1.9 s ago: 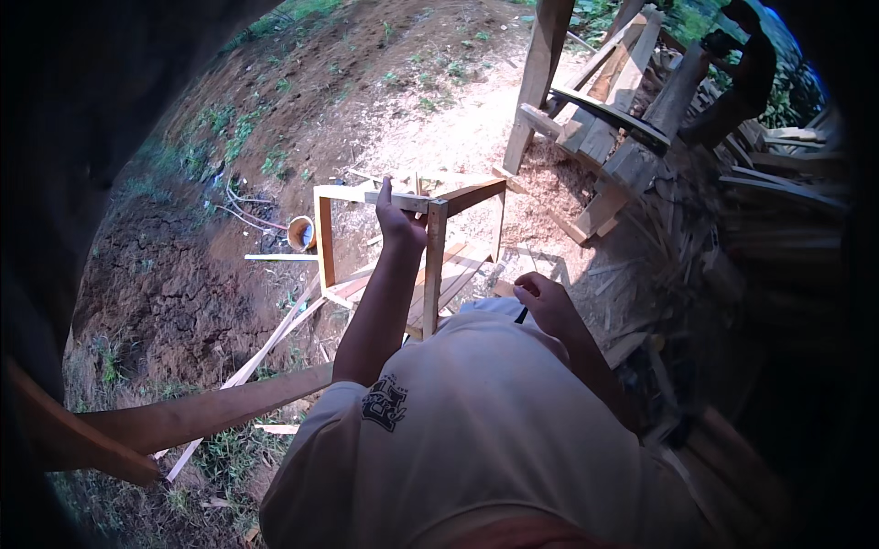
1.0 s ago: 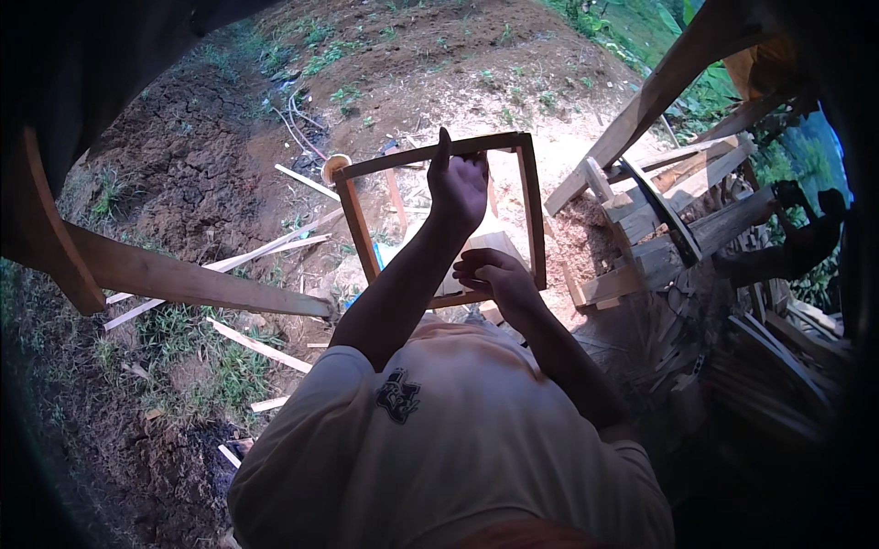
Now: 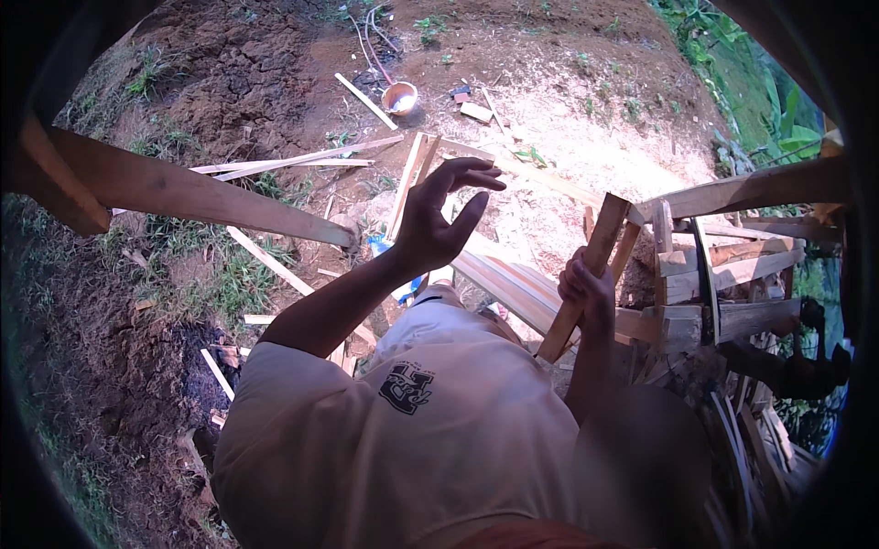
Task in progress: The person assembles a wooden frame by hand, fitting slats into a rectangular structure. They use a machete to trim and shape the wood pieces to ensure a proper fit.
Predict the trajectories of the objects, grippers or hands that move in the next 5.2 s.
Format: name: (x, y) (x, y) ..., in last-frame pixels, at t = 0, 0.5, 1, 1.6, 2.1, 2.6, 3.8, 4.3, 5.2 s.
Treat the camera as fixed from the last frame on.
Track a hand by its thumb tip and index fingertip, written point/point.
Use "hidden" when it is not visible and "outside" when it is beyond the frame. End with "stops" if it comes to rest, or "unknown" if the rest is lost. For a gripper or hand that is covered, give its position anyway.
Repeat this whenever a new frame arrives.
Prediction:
wooden frame with slatted panel: (515, 261) (512, 270) (522, 275) (527, 266) (525, 260) (527, 256) (545, 261) (543, 261) (527, 287)
left hand: (488, 203)/(486, 165) (431, 188)/(425, 186) (458, 172)/(451, 171) (463, 164)/(448, 172) (454, 148)/(445, 166) (458, 159)/(452, 173) (479, 205)/(444, 195) (471, 208)/(437, 199) (469, 164)/(491, 200)
right hand: (575, 260)/(576, 264) (622, 311)/(617, 309) (653, 323)/(639, 306) (672, 282)/(653, 286) (660, 268)/(647, 265) (656, 272)/(643, 267) (659, 325)/(657, 330) (657, 338)/(658, 340) (640, 286)/(637, 295)

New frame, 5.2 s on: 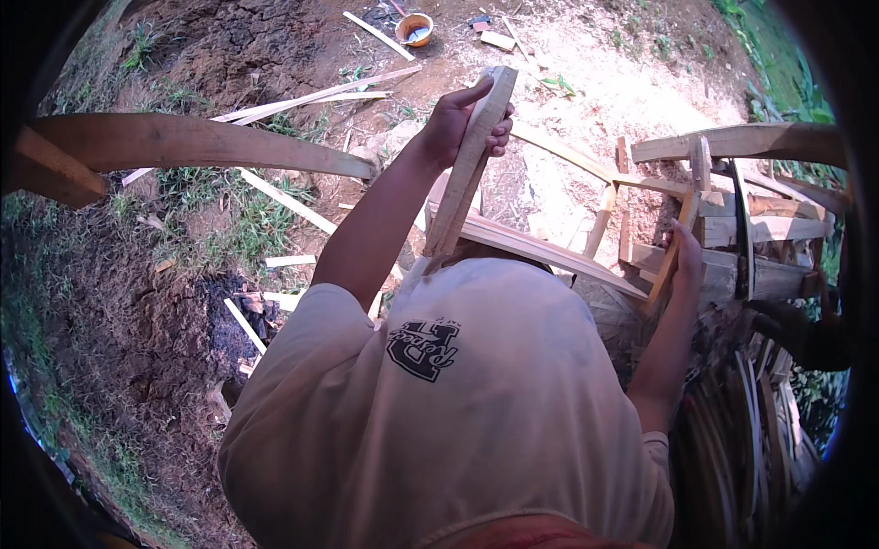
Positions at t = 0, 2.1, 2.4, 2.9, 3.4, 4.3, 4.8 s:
left hand: (483, 75)/(511, 113) (509, 253)/(525, 249) (510, 259)/(524, 254) (509, 267)/(519, 248) (514, 264)/(517, 244) (495, 259)/(507, 236) (503, 264)/(510, 243)
right hand: (676, 220)/(672, 230) (609, 256)/(609, 250) (607, 264)/(605, 258) (621, 258)/(608, 256) (594, 273)/(597, 282) (576, 266)/(588, 277) (577, 262)/(584, 275)

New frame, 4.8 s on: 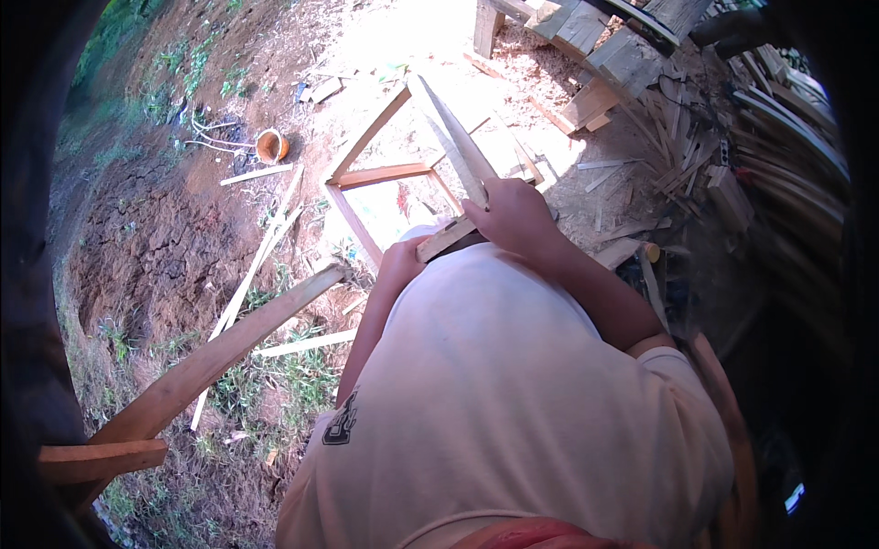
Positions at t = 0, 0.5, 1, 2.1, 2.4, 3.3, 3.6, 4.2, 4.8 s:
wooden frame with slatted panel: (426, 176) (444, 189) (463, 183) (479, 190) (485, 192) (484, 174) (492, 183) (488, 183) (485, 184)
left hand: (442, 260)/(435, 238) (435, 266)/(426, 237) (432, 251)/(427, 220) (414, 220)/(431, 193) (418, 219)/(439, 194) (426, 204)/(450, 182) (428, 203)/(454, 180) (432, 208)/(456, 184) (424, 223)/(446, 195)
right hand: (466, 210)/(492, 209) (471, 208)/(488, 203) (494, 204)/(510, 201) (481, 211)/(532, 208) (475, 223)/(527, 224) (413, 311)/(405, 310) (449, 300)/(437, 303) (542, 231)/(531, 237) (509, 165)/(521, 168)

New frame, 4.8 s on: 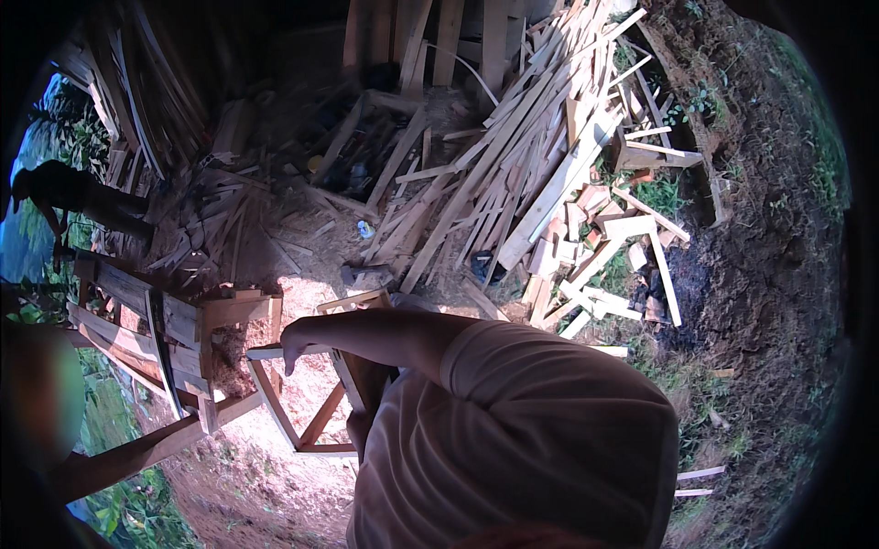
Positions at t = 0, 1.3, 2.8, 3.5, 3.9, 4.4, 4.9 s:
wooden frame with slatted panel: (323, 377) (319, 365) (325, 415) (324, 422) (340, 438) (349, 426) (331, 384)
left hand: (376, 406)/(354, 395) (375, 402)/(351, 390) (310, 448)/(293, 447) (310, 446)/(314, 463) (321, 462)/(328, 478) (326, 459)/(337, 475) (311, 412)/(309, 421)
right hand: (292, 376)/(295, 358) (324, 340)/(319, 330) (330, 387)/(315, 375) (341, 363)/(332, 355) (344, 377)/(335, 369) (337, 383)/(329, 376) (342, 352)/(334, 349)

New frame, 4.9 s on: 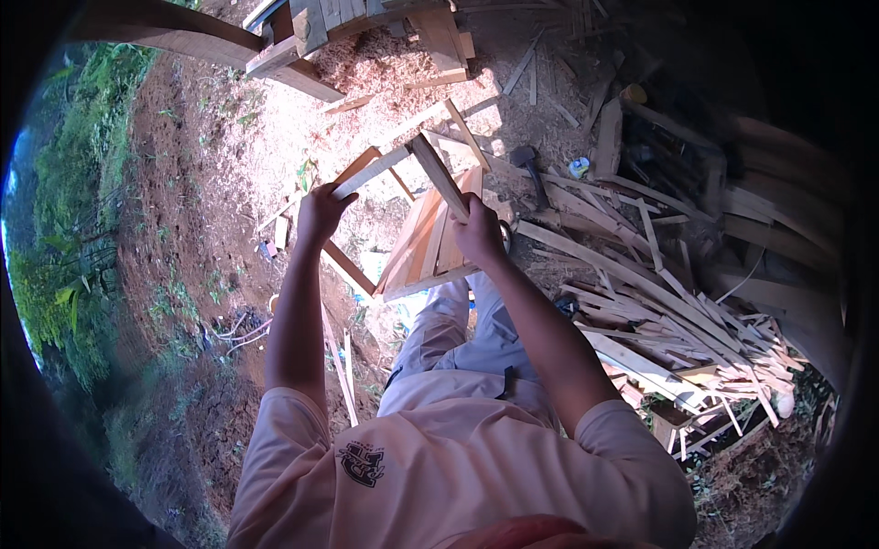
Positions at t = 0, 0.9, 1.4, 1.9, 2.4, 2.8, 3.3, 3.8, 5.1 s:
wooden frame with slatted panel: (409, 213) (454, 161) (455, 128) (453, 128) (463, 137) (457, 140) (451, 134) (450, 129) (465, 129)
long wooden slat: hidden hidden hidden hidden hidden (549, 132) (529, 148) (527, 155) (561, 155)
left hand: (357, 196)/(343, 195) (402, 137)/(387, 122) (428, 183)/(405, 183) (425, 181)/(405, 183) (426, 183)/(400, 185) (430, 176)/(392, 188) (430, 177)/(391, 189) (428, 169)/(387, 183) (501, 169)/(498, 141)
right hand: (459, 220)/(459, 206) (507, 172)/(519, 164) (519, 143)/(539, 142) outside outside (534, 155)/(545, 151) (520, 168)/(533, 163) (517, 161)/(517, 158) (569, 196)/(575, 194)

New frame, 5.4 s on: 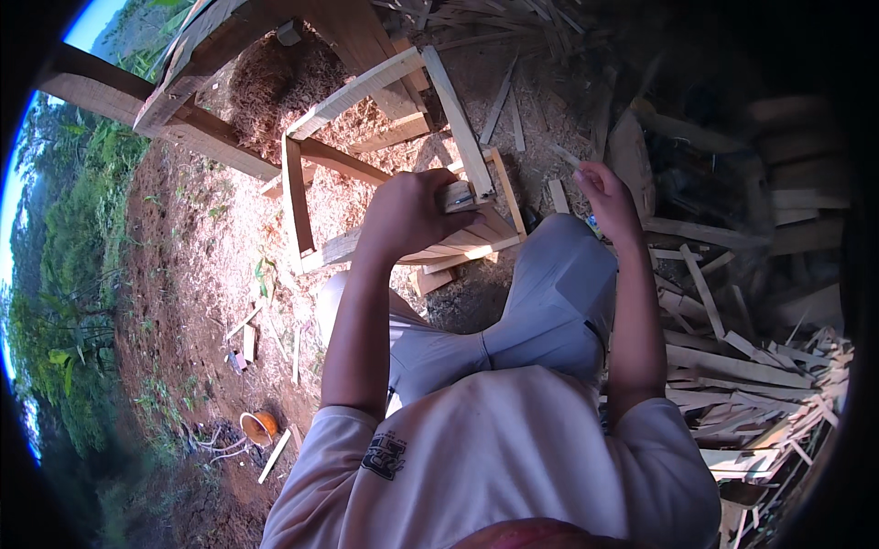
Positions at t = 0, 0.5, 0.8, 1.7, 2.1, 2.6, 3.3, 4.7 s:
wooden frame with slatted panel: (398, 172) (396, 178) (393, 177) (384, 188) (385, 186) (389, 184) (390, 184) (425, 260)
short wooden slat with nails: (457, 121) (473, 113) (480, 104) (443, 89) (476, 98) (483, 106) (485, 110) (542, 261)
left hand: (473, 220)/(453, 192) (481, 212)/(447, 195) (483, 211)/(452, 193) (492, 210)/(454, 198) (486, 211)/(451, 195) (484, 213)/(447, 199) (486, 221)/(449, 209) (443, 156)/(420, 148)
right hand: (576, 179)/(579, 174) (493, 166)/(509, 176) (506, 158)/(516, 168) (442, 76)/(449, 87) (505, 127)/(488, 121) (512, 142)/(489, 129) (437, 70)/(468, 76) (488, 158)/(514, 161)

